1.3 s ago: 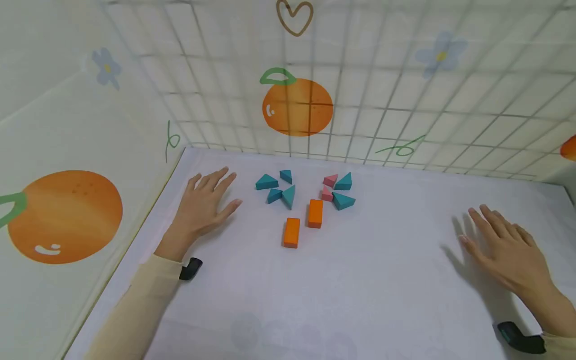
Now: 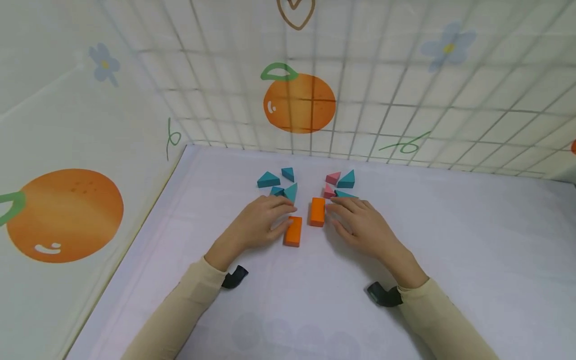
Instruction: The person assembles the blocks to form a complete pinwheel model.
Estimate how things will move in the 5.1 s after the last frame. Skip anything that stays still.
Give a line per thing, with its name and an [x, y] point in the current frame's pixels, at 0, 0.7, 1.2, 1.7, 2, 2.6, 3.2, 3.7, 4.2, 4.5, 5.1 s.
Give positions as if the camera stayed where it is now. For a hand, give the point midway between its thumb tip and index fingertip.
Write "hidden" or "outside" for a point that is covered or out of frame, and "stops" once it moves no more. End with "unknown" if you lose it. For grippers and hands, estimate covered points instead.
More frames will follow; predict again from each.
orange rectangular block: [293, 231] [294, 231] [294, 231] [295, 231] [299, 234] [302, 233] [305, 235] stops
left hand: [292, 217] [292, 231] [293, 231] [291, 234] [295, 238] [297, 238] [299, 240] stops
right hand: [327, 215] [321, 219] [322, 218] [321, 218] [319, 217] stops

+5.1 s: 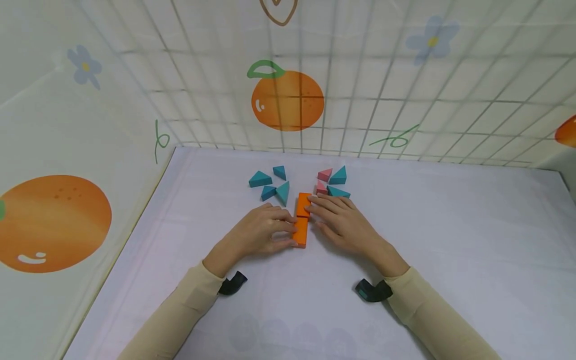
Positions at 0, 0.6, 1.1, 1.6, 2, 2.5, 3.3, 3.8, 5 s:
right hand: [309, 217] [308, 219] [308, 219] [308, 219] [308, 219] [310, 218] [322, 202] [321, 201] [313, 197]

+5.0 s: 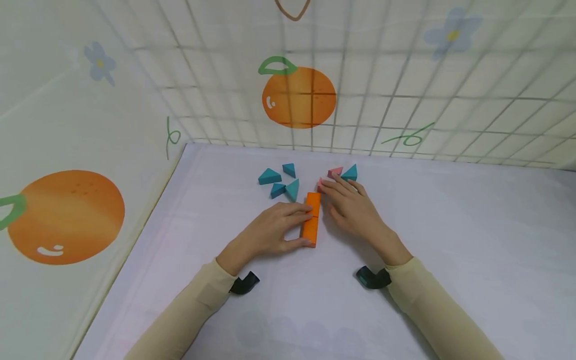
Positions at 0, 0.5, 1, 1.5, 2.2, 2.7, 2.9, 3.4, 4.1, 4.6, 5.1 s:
teal triangular block: [351, 173] [351, 173] [351, 173] [351, 173] [351, 173] [351, 173] [351, 173] [351, 173] [351, 173] [348, 176] [339, 181]

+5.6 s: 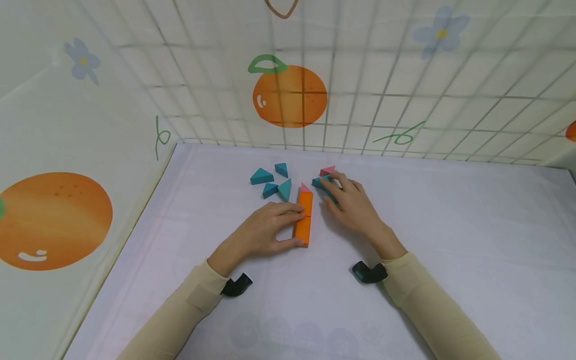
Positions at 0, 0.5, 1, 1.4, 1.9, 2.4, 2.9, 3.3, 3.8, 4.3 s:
teal triangular block: [337, 192] [333, 191] [331, 191] [336, 188] hidden hidden hidden hidden hidden [353, 187]
right hand: [321, 189] [316, 192] [328, 184] [335, 182] [319, 191] [316, 193] [314, 194] [314, 192] [313, 194] [310, 195]

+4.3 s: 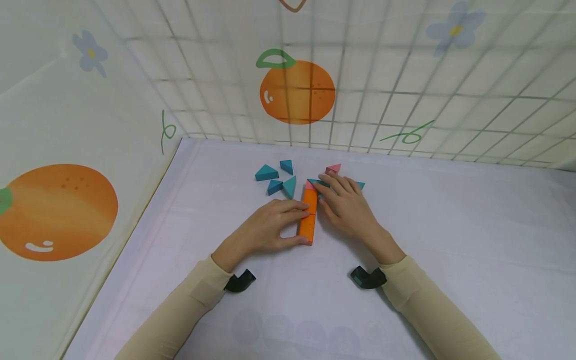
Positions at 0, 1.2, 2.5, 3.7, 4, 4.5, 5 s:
small pink triangular block: [334, 169] [334, 169] [334, 170] [328, 173] [327, 173] [327, 173] [319, 174]
right hand: [315, 193] [313, 194] [327, 183] [329, 180] [328, 180] [326, 181] [320, 182]

